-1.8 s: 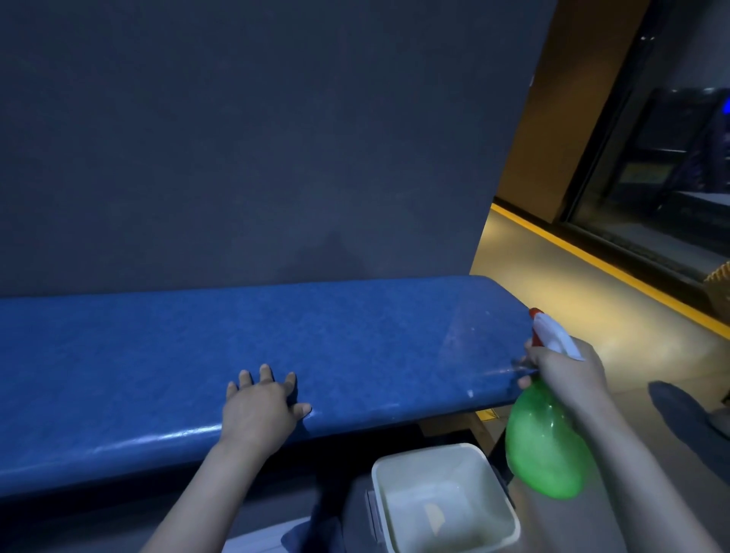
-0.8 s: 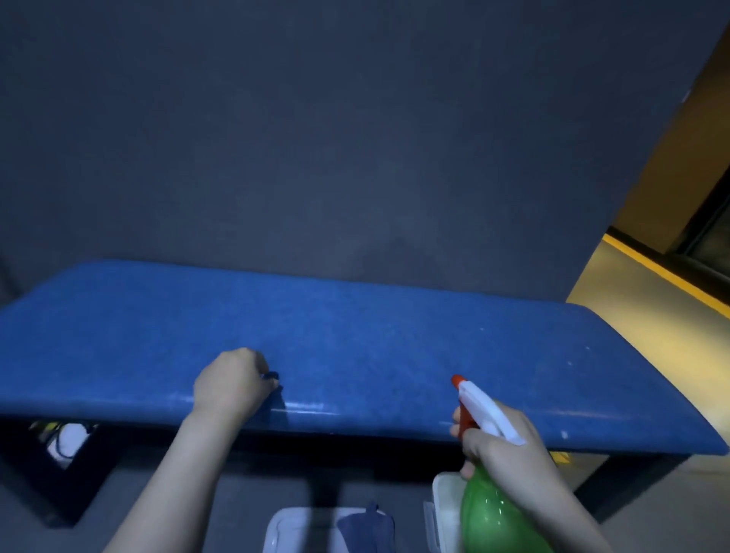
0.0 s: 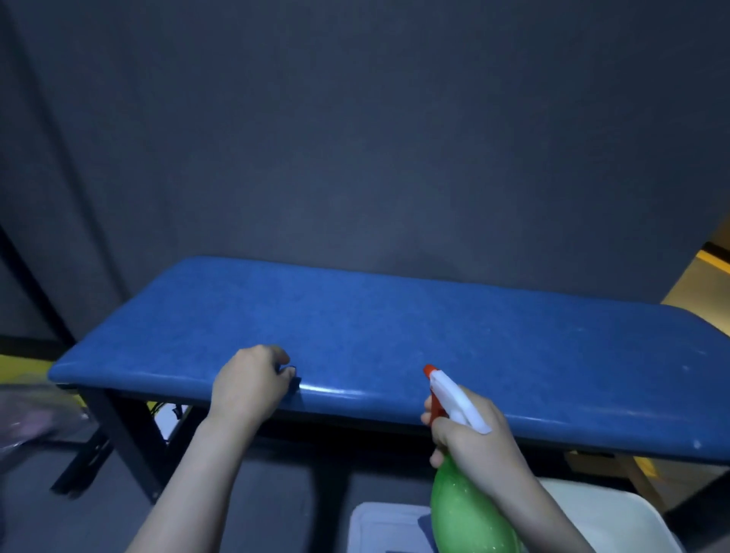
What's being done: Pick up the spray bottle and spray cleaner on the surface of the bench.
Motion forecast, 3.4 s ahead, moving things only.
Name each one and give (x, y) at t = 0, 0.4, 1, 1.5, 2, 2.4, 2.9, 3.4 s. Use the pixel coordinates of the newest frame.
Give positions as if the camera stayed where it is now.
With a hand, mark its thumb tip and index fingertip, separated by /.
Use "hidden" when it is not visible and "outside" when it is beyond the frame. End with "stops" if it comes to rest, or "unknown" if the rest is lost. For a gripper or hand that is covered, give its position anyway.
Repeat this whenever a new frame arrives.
green spray bottle: (468, 488) (321, 470) (188, 456) (124, 485) (221, 509) (339, 537) outside (443, 549)
left hand: (289, 361)/(287, 354) (210, 342)/(208, 329) (123, 343)/(125, 334) (85, 351)/(89, 351) (88, 353)/(96, 343) (201, 359)/(201, 343) (308, 384)/(300, 366) (360, 390)/(348, 376)
right hand: (431, 431)/(417, 403) (311, 411)/(322, 392) (209, 393)/(221, 381) (146, 418)/(145, 411) (253, 437)/(265, 415) (388, 458)/(361, 423) (474, 491)/(479, 474) (438, 489)/(448, 486)

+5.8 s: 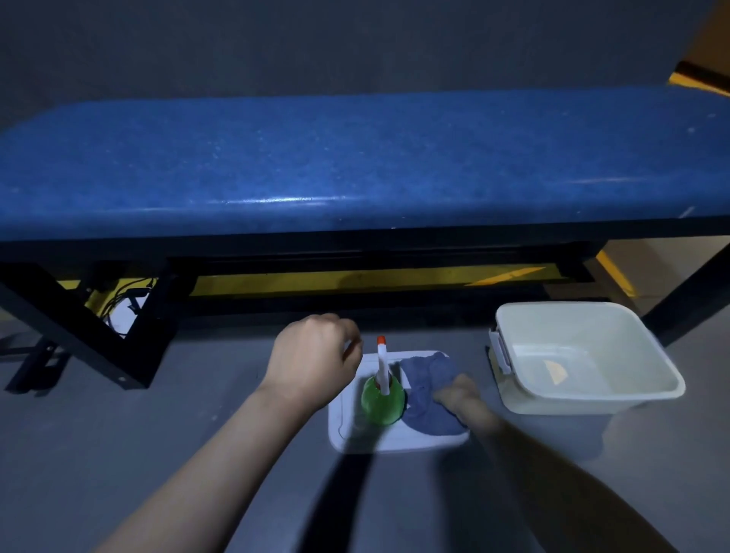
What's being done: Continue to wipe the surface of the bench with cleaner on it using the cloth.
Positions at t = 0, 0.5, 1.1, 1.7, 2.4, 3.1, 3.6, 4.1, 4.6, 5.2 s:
blue-purple cloth: (433, 393) (456, 331) outside (434, 102) (536, 84) (632, 86) outside outside outside outside
left hand: (355, 329)/(360, 332) (363, 275)/(366, 263) (305, 157)/(300, 161) (350, 166)/(349, 178) (420, 156)/(413, 158) (530, 174)/(497, 136) (545, 173)/(508, 145) (635, 150)/(592, 136) (673, 171)/(626, 162) (592, 162)/(546, 145)
right hand: (434, 390)/(438, 383) (464, 311)/(445, 283) (422, 24)/(403, 10) (365, 156)/(373, 133) (449, 139)/(454, 120) (539, 151)/(519, 134) (718, 135)/(707, 132) outside outside (718, 114)/(704, 110)

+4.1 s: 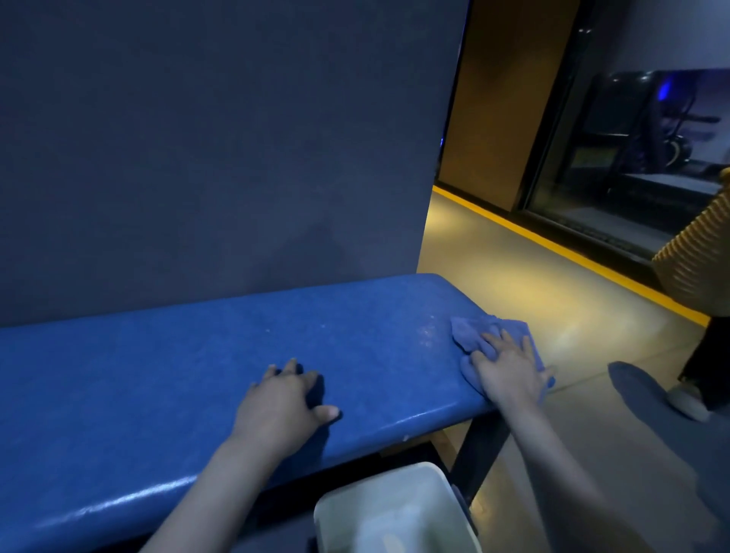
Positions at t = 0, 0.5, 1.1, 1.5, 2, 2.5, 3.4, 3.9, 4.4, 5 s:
blue-purple cloth: (497, 351) (503, 346) (439, 311) (396, 283) (402, 304) (285, 337) (316, 306) (190, 373) (123, 475) (53, 508)
left hand: (340, 405)/(320, 377) (384, 404)/(360, 385) (324, 399)/(289, 381) (322, 400)/(289, 379) (323, 398)/(286, 379) (251, 412)/(198, 342) (143, 389)/(121, 359) (128, 363)/(115, 340) (167, 367)/(158, 339) outside
right hand: (481, 353)/(475, 338) (484, 344)/(479, 345) (429, 323)/(425, 313) (375, 287)/(374, 286) (385, 315)/(381, 296) (285, 348)/(268, 327) (294, 307)/(302, 297) (176, 383)/(158, 370) (146, 412)/(97, 396) outside

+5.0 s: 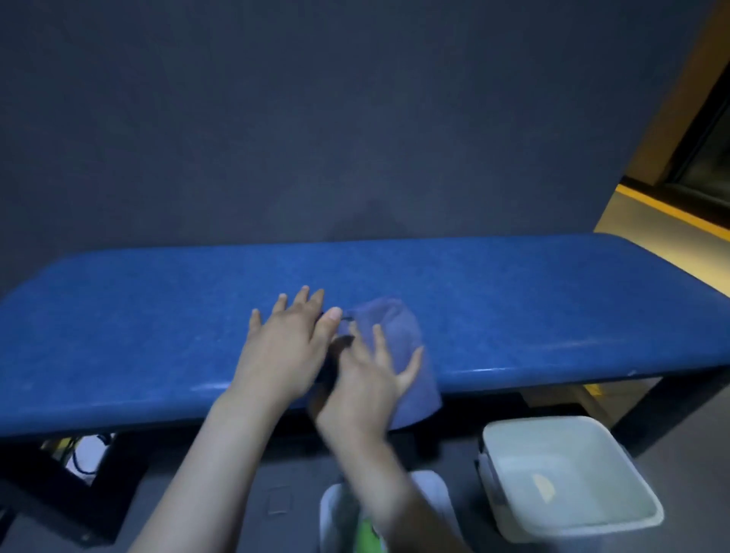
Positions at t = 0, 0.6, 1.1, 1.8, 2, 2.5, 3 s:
blue-purple cloth: (386, 359) (395, 303) (328, 283) (340, 259) (226, 263) (356, 255) (142, 250)
left hand: (332, 309)/(321, 286) (207, 303)/(210, 282) (190, 288)/(199, 273) (169, 286)/(178, 271) (161, 272)/(167, 252) (102, 280)/(114, 259) (59, 286)/(72, 262)
right hand: (323, 370)/(332, 335) (361, 302)/(364, 282) (319, 284)/(317, 260) (333, 261)/(330, 254) (197, 274)/(192, 270) (334, 258)/(343, 249) (116, 259)/(108, 250)

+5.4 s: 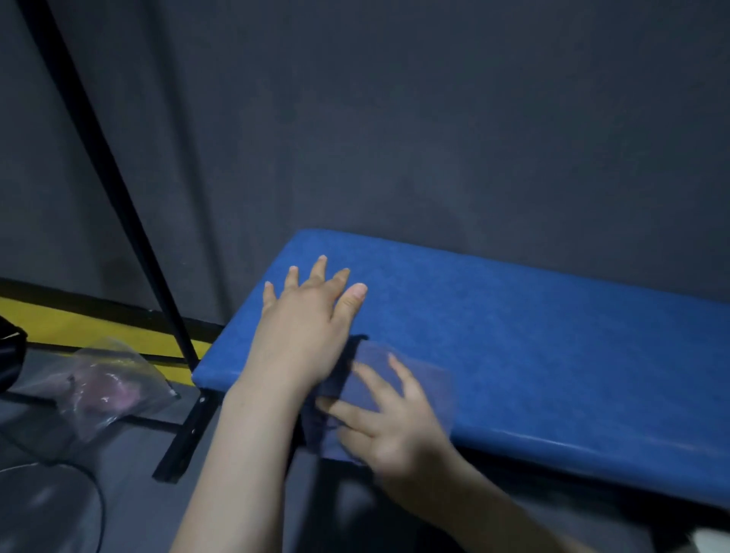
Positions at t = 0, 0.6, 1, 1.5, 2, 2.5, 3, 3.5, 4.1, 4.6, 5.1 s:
blue-purple cloth: (382, 399) (572, 425) outside (517, 369) (470, 324) (661, 327) (590, 299) outside outside outside outside
left hand: (357, 284)/(349, 262) (406, 359)/(396, 326) (406, 359)/(402, 329) (483, 358)/(449, 318) (493, 388)/(457, 330) (551, 383)/(499, 336) outside/(671, 342) outside outside outside outside/(720, 331)
right hand: (344, 415)/(336, 432) (515, 457)/(507, 392) outside (516, 357)/(493, 328) (459, 313)/(447, 279) (659, 326)/(624, 295) (578, 304)/(554, 287) outside outside outside outside

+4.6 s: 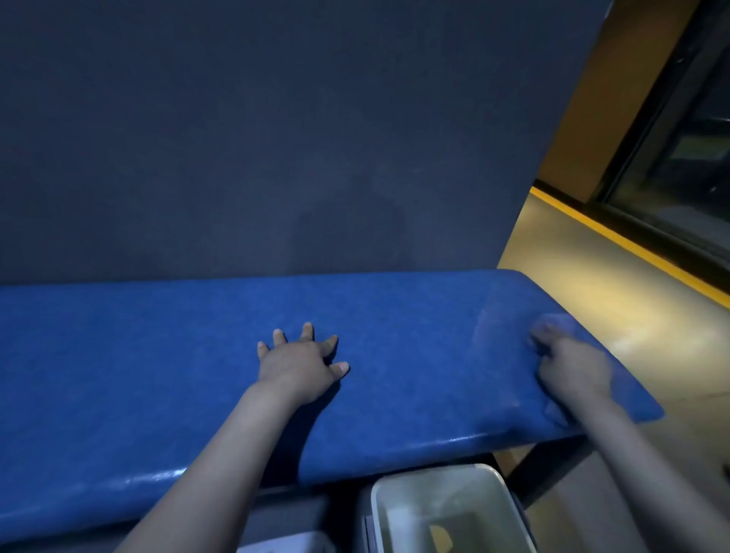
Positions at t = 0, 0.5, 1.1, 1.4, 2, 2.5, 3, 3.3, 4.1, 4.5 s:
blue-purple cloth: (565, 363) (323, 387) (330, 383) (279, 426) (293, 423) (470, 284) (535, 330) (579, 386) (424, 481) (409, 474)
left hand: (346, 363)/(335, 341) (247, 344)/(243, 320) (202, 359)/(202, 335) (236, 332)/(231, 319) (251, 323)/(243, 314) (342, 358)/(316, 329) (479, 375)/(460, 345) (480, 374)/(471, 351) (441, 394)/(453, 382) (415, 395)/(420, 386)
right hand: (557, 363)/(533, 339) (324, 361)/(314, 329) (282, 408)/(279, 368) (222, 457)/(214, 434) (195, 452)/(184, 395) (471, 296)/(452, 280) (545, 346)/(525, 327) (538, 406)/(521, 375) (396, 518)/(375, 482) (455, 435)/(420, 403)

